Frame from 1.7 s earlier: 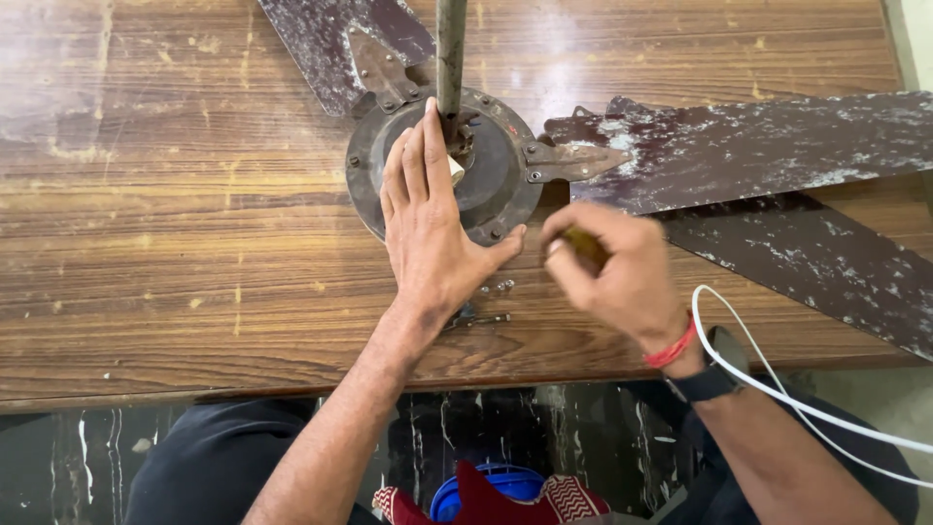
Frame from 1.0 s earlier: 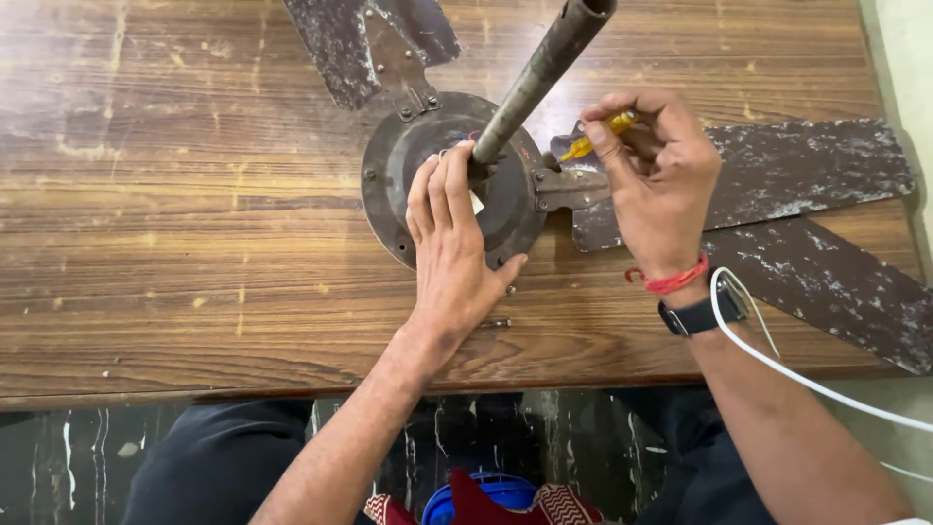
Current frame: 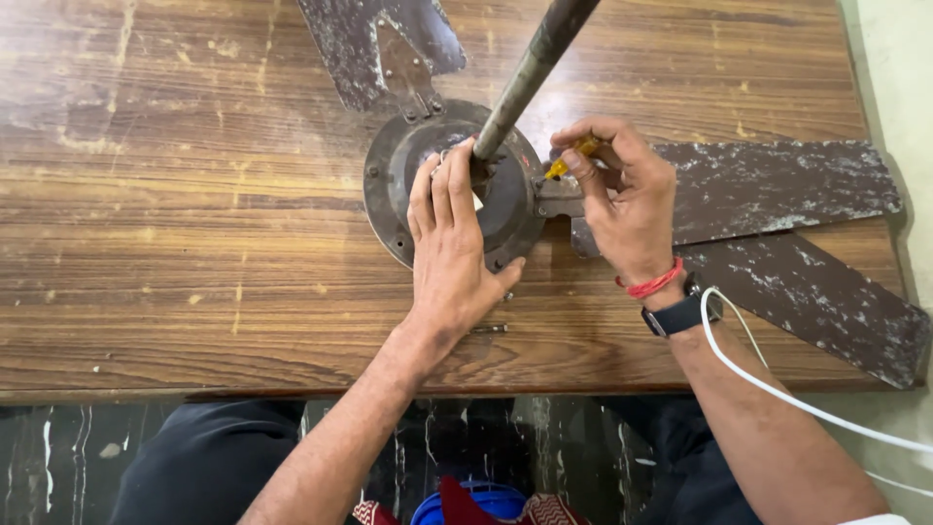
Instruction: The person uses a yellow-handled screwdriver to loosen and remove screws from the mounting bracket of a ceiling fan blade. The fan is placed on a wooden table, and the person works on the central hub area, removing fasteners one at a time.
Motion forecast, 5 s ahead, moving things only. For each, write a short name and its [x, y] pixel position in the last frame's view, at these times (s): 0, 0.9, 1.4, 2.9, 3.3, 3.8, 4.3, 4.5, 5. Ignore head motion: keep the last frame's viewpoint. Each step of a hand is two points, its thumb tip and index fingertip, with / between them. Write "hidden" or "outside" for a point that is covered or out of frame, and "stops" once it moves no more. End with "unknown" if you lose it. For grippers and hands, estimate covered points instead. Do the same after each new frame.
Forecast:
right hand: [565, 153]/[564, 130] [560, 153]/[553, 114] [564, 150]/[572, 107] [573, 152]/[577, 126] stops

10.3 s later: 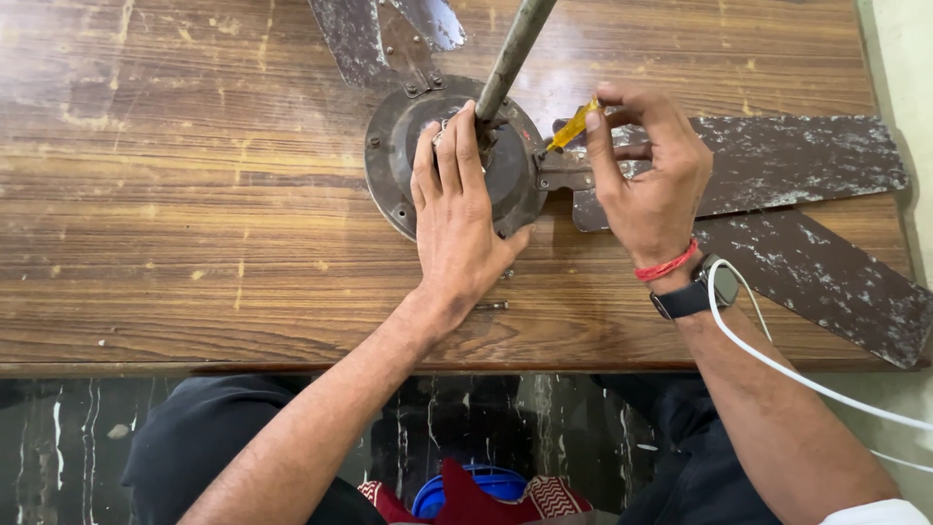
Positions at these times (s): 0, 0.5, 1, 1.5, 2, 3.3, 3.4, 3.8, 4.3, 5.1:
left hand: [524, 228]/[464, 109] [526, 227]/[463, 109] [527, 227]/[464, 108] [525, 230]/[463, 109] [524, 228]/[463, 109] [530, 229]/[464, 106] [532, 229]/[466, 104] [539, 201]/[469, 106] [532, 207]/[468, 110] [529, 208]/[465, 109]
right hand: [591, 113]/[596, 96] [586, 116]/[593, 99] [588, 115]/[592, 97] [588, 115]/[593, 99] [587, 116]/[593, 104] [579, 140]/[605, 78] [580, 136]/[605, 84] [585, 125]/[603, 94] stops

